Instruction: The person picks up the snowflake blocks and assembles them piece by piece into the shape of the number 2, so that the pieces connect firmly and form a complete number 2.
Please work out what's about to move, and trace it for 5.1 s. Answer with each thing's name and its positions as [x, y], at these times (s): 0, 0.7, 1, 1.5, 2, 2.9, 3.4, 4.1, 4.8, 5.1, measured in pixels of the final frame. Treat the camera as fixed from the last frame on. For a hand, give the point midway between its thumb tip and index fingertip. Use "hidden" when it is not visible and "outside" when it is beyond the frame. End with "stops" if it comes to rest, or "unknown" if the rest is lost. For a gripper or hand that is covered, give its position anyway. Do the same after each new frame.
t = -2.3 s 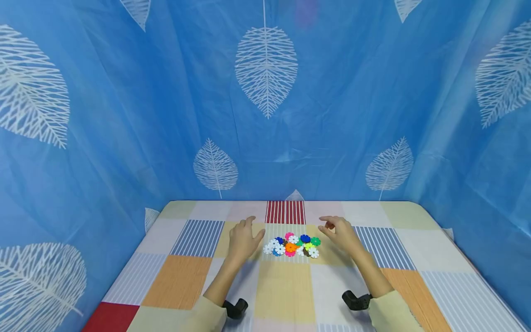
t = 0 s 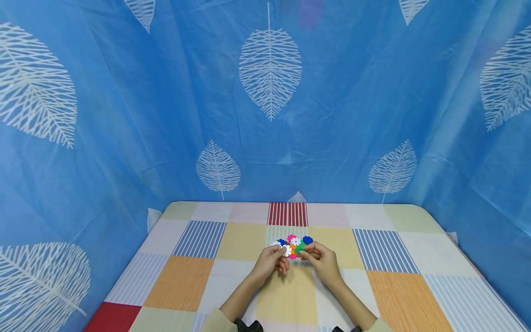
white snowflake block: [287, 251] [289, 256] [290, 257] [289, 262] [286, 261] [286, 262] [286, 262] [287, 264] stops
green snowflake block: [300, 248] [297, 255] [297, 256] [295, 258] [292, 257] [292, 257] [292, 257] [293, 261] stops

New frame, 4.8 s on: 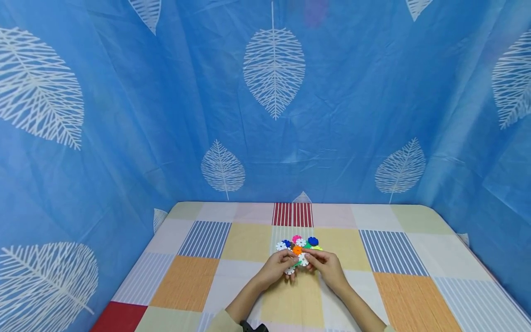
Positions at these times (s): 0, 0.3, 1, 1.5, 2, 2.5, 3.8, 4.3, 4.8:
green snowflake block: [296, 266] [295, 263] [292, 262] [288, 262] [288, 262] [288, 263] [284, 263] stops
white snowflake block: [303, 260] [302, 256] [297, 254] [295, 254] [294, 254] [295, 255] [289, 255] stops
yellow snowflake block: [317, 248] [317, 248] [317, 250] [317, 250] [306, 254] [304, 256] [298, 252] stops
left hand: [301, 261] [300, 259] [298, 257] [295, 257] [294, 257] [294, 258] [289, 256] [294, 254] [295, 257]
right hand: [308, 254] [317, 247] [320, 252] [320, 251] [311, 259] [309, 261] [316, 254] [317, 254] [311, 254]

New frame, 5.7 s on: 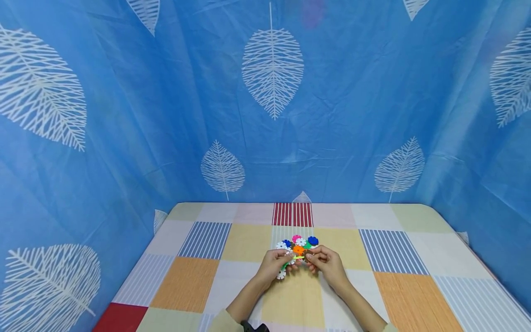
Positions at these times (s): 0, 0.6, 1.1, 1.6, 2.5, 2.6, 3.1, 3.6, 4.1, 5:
white snowflake block: [282, 274] [282, 278] [284, 280] [284, 278] [281, 282] stops
white snowflake block: [292, 261] [292, 264] [288, 263] [283, 261] [284, 265] [284, 265] [286, 268] [286, 268] [282, 265] [282, 265]
yellow snowflake block: [299, 258] [298, 259] [294, 255] [287, 254] [288, 257] [288, 256] [291, 259] [291, 260] [286, 257] [285, 257]
brown snowflake block: [305, 256] [304, 255] [299, 250] [291, 246] [294, 251] [294, 251] [296, 256] [296, 256] [291, 253] [291, 252]
white snowflake block: [308, 255] [308, 255] [308, 255] [309, 253] [308, 255] [307, 255] [304, 256] [303, 257] [299, 251] [298, 251]
right hand: [309, 257] [308, 255] [315, 249] [312, 255] [310, 255] [311, 256] [308, 259] [308, 259] [318, 238] [317, 243]

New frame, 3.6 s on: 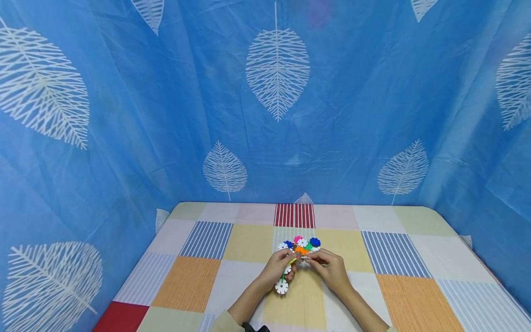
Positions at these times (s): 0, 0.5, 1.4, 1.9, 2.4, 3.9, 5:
blue snowflake block: [314, 242] [314, 242] [316, 246] [310, 254] [310, 255] stops
right hand: [310, 260] [320, 240] [319, 245] [313, 252] [314, 253] [313, 254] [310, 256]

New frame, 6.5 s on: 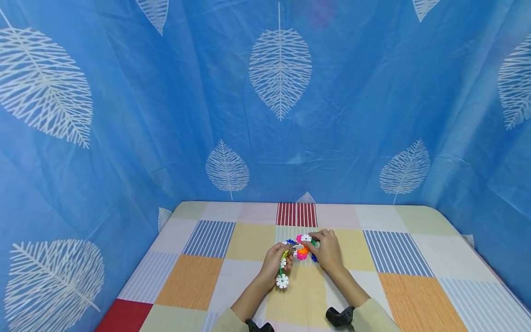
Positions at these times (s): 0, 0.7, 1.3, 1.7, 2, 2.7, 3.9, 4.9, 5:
white snowflake block: [282, 281] [283, 283] [282, 285] [298, 296] [301, 301] [299, 295] [297, 299] stops
green snowflake block: [281, 271] [282, 274] [282, 276] [294, 287] [296, 293] [292, 289] [291, 292] stops
white snowflake block: [283, 262] [284, 264] [285, 267] [290, 276] [290, 283] [286, 280] stops
yellow snowflake block: [285, 254] [287, 256] [289, 259] [293, 266] [291, 272] [286, 269] stops
brown snowflake block: [290, 250] [293, 251] [294, 254] [296, 260] [294, 263] hidden hidden hidden hidden
white snowflake block: [306, 239] [311, 250] [308, 253] [307, 252] [303, 252] [296, 248] [298, 252] stops
right hand: [308, 240] [314, 250] [312, 254] [310, 249] [310, 248] [317, 254] [312, 258] stops

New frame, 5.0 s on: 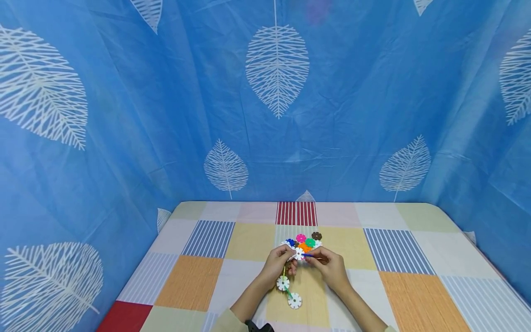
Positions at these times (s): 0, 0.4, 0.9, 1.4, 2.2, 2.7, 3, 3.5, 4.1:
white snowflake block: [295, 301] [294, 302] [294, 298] [294, 298] [292, 300] [291, 302] [297, 296] [306, 288] [301, 297]
green snowflake block: [288, 293] [288, 294] [287, 290] [287, 291] [286, 291] [285, 295] [290, 289] [296, 286] [293, 292]
white snowflake block: [299, 254] [298, 254] [294, 250] [296, 251] [295, 252] [296, 255] [290, 247] [288, 248] [291, 251]
green snowflake block: [310, 243] [310, 243] [310, 243] [310, 242] [305, 253] [304, 256] [298, 246] [294, 244] [299, 250]
left hand: [298, 256] [298, 256] [293, 253] [295, 254] [296, 255] [296, 257] [290, 249] [289, 249] [297, 252]
right hand: [310, 259] [310, 259] [314, 252] [312, 243] [310, 256] [309, 260] [313, 252] [315, 255] [313, 249]

